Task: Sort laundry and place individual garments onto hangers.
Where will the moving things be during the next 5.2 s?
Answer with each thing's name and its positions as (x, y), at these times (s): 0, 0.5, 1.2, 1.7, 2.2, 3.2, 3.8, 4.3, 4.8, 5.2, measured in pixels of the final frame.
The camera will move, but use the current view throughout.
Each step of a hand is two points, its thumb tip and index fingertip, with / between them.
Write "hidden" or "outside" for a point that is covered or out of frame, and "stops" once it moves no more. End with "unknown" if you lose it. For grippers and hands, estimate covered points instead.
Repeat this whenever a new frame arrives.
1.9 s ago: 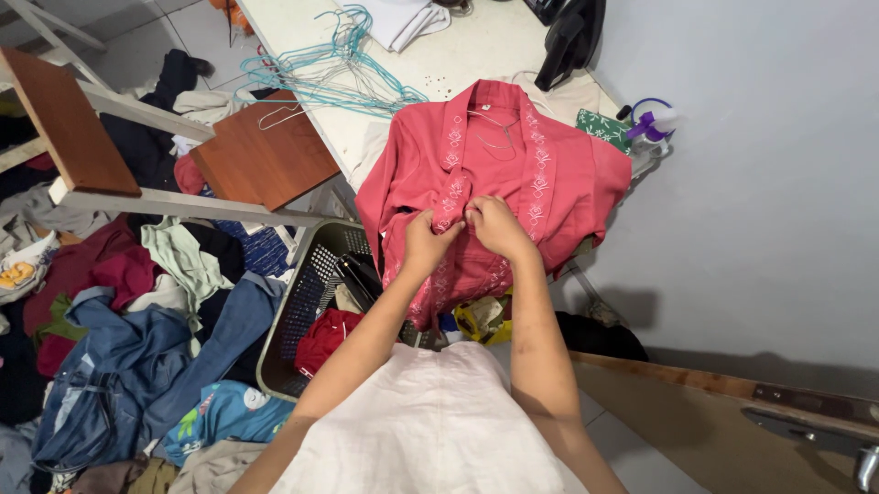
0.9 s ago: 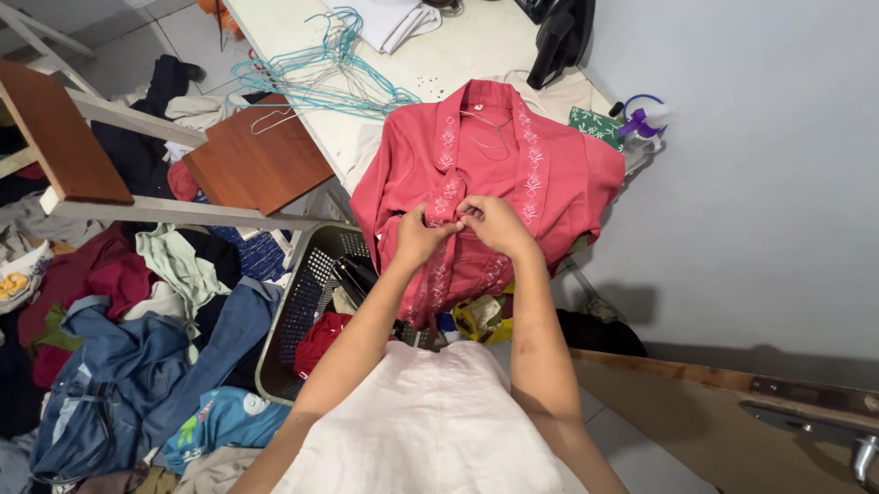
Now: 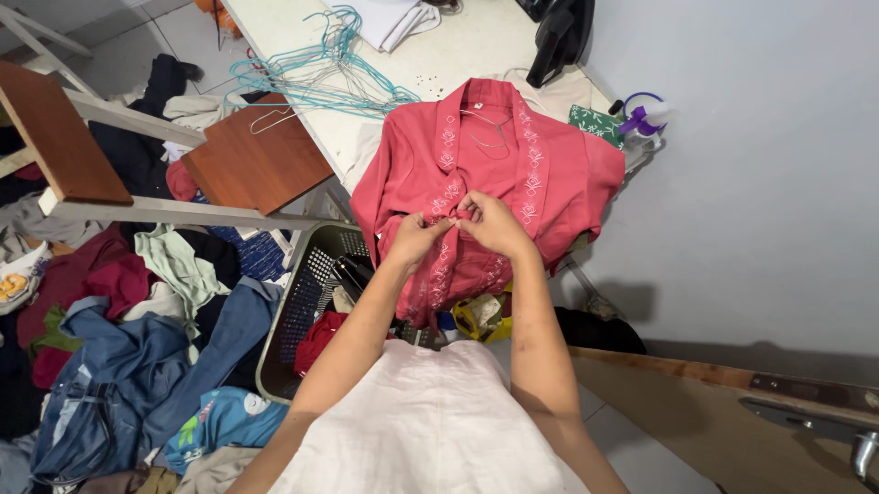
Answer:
pink embroidered blouse with wire hanger: (486, 192) (482, 192) (483, 191) (484, 190) (481, 192) (454, 232) (334, 305) (122, 394) (108, 408) (142, 407)
left hand: (451, 220)/(454, 216) (455, 221)/(453, 212) (443, 214)/(437, 214) (452, 254)/(445, 252) (452, 259)/(442, 260) (388, 187)/(388, 184) (260, 256)/(253, 252) (27, 374)/(16, 369) outside outside
right hand: (456, 224)/(460, 215) (459, 224)/(461, 213) (454, 217)/(457, 210) (464, 202)/(467, 189) (495, 132)/(494, 126) (454, 86)/(442, 85) (222, 189)/(204, 183) (200, 291)/(174, 269) (176, 275)/(175, 272) (154, 290)/(145, 278)

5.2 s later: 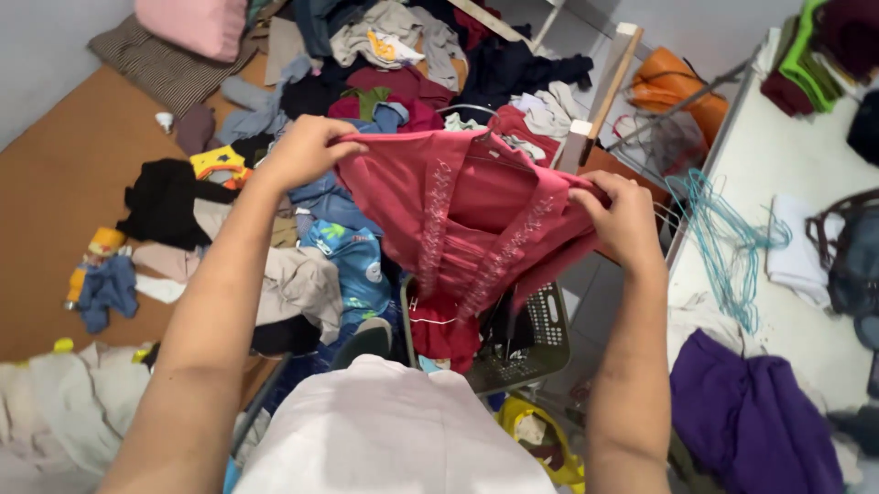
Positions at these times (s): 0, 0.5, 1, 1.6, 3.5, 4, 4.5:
pink embroidered blouse with wire hanger: (470, 213) (439, 193) (442, 198) (234, 244) hidden hidden outside
left hand: (365, 154)/(353, 150) (305, 221)/(294, 216) (270, 318)/(258, 314) outside (244, 457)/(231, 447) (233, 467)/(217, 457) (231, 474)/(210, 470)
right hand: (577, 190)/(582, 179) (596, 160)/(593, 150) (552, 115)/(550, 106) (296, 104)/(297, 87) unknown

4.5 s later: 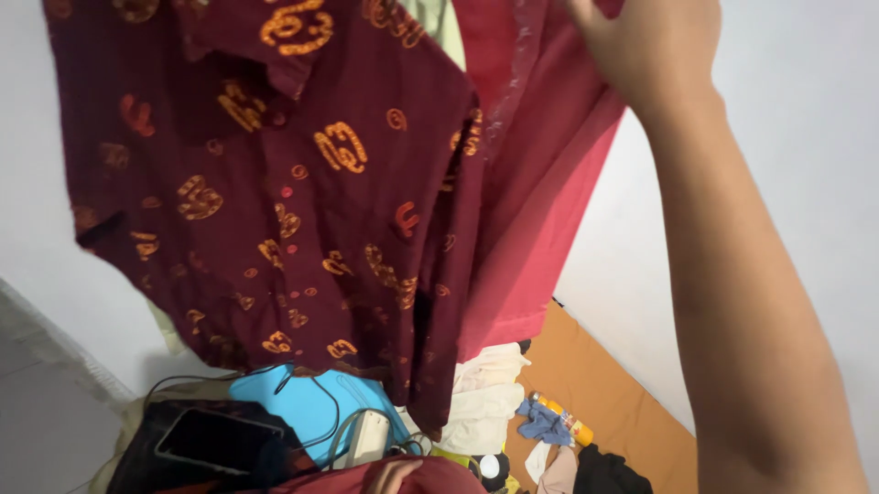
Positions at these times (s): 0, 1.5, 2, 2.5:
left hand: (417, 483)/(416, 458) (435, 396)/(427, 379) unknown

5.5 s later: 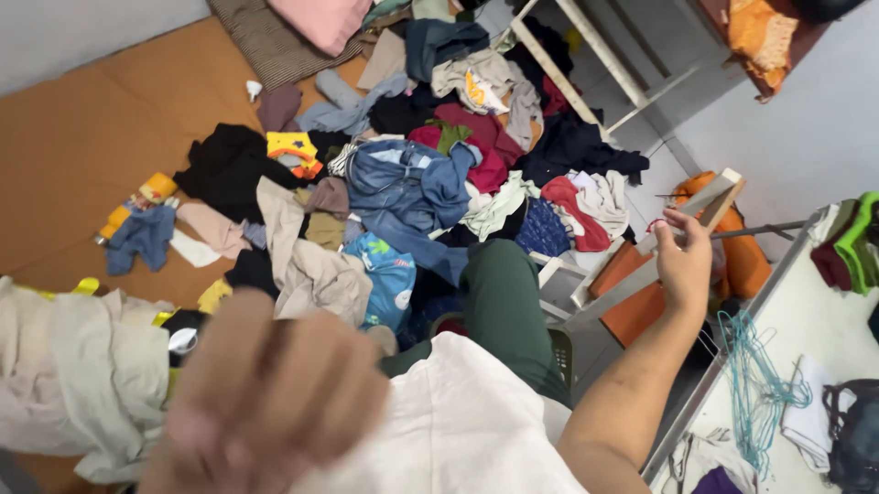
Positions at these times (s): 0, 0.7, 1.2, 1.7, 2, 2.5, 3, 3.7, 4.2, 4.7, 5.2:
light grey shirt: (522, 107) (522, 107) (522, 107) (522, 107) (522, 107) (522, 107) (544, 66) (538, 71) (511, 119) (497, 135) (507, 107)
left hand: (193, 481)/(200, 435) (270, 313)/(260, 305) (427, 169)/(428, 173) (468, 133)/(434, 117) (468, 141)/(427, 124) (458, 152)/(416, 142) (462, 152)/(419, 142) (462, 150)/(419, 144) (459, 148)/(418, 141) (457, 146)/(416, 140) (449, 150)/(411, 144)
right hand: (660, 222)/(666, 210) (648, 151)/(653, 140) (669, 110)/(673, 104) (658, 104)/(663, 99) (585, 116)/(588, 112) (544, 79)/(570, 70) (539, 72)/(544, 67) (523, 71)/(526, 78) (487, 150)/(488, 158) (503, 165)/(502, 164) (524, 62)/(537, 49)

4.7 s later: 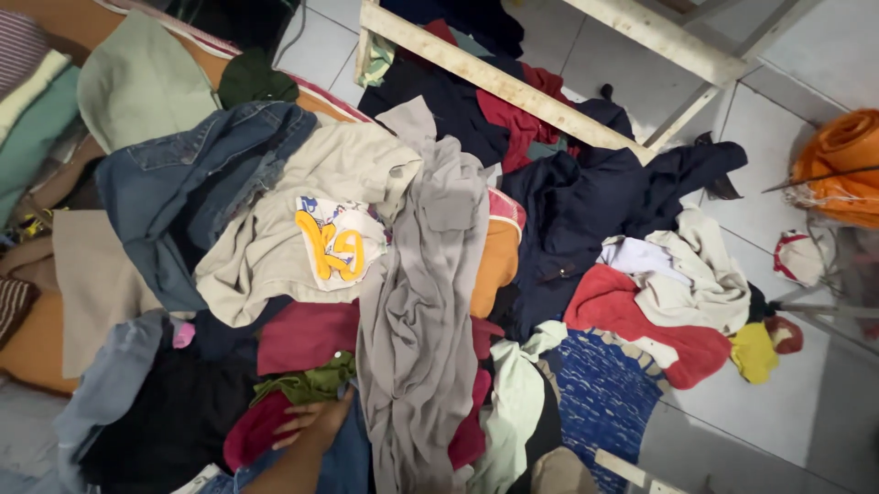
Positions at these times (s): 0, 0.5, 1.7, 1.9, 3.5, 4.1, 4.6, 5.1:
light grey shirt: (426, 309) (416, 297) (419, 336) (413, 318) outside (475, 491) outside outside
left hand: (355, 382)/(280, 408) (348, 386)/(274, 418) (322, 430)/(273, 464) (334, 406)/(268, 447) unknown
right hand: (428, 449)/(429, 440) (407, 238)/(424, 203) (446, 379)/(441, 363) (437, 357)/(431, 340) outside outside unknown

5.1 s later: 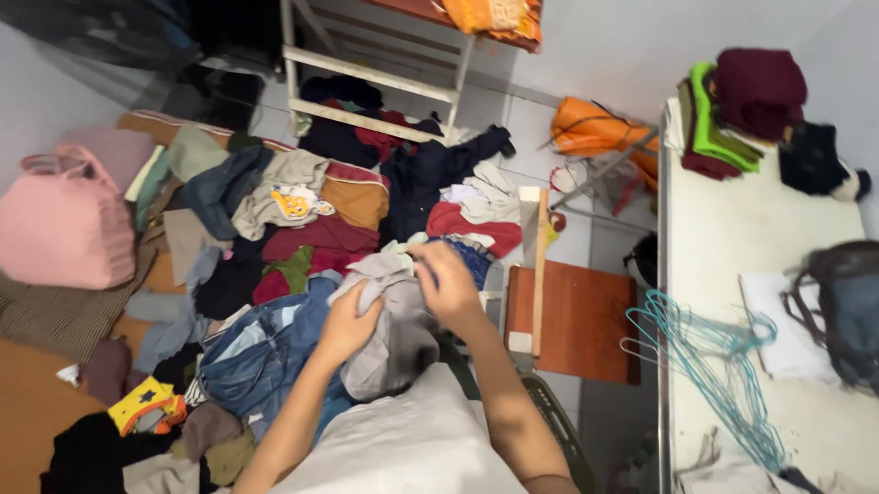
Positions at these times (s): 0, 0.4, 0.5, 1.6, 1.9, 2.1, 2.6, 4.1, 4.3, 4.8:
light grey shirt: (385, 327) (361, 285) (367, 265) (463, 177) (465, 160) (472, 155) (489, 147) (537, 117) (572, 90) (686, 126)
white-framed chair with brown wooden seat: (560, 316) (555, 296) (560, 287) (605, 212) (605, 197) (605, 195) (623, 187) (639, 211) (639, 211) (657, 230)
left hand: (383, 299)/(372, 279) (352, 270)/(344, 264) (359, 250)/(355, 245) (446, 165)/(441, 162) (453, 147)/(449, 148) (458, 140)/(453, 139) (460, 142)/(457, 142) (508, 73)/(505, 75) (554, 30)/(548, 39) (721, 76)/(692, 77)
right hand: (419, 268)/(416, 249) (523, 261)/(549, 249) (518, 265)/(541, 240) (603, 183)/(611, 166) (611, 160)/(618, 145) (610, 156)/(616, 143) (622, 184)/(635, 165) (631, 227)/(648, 201) stops

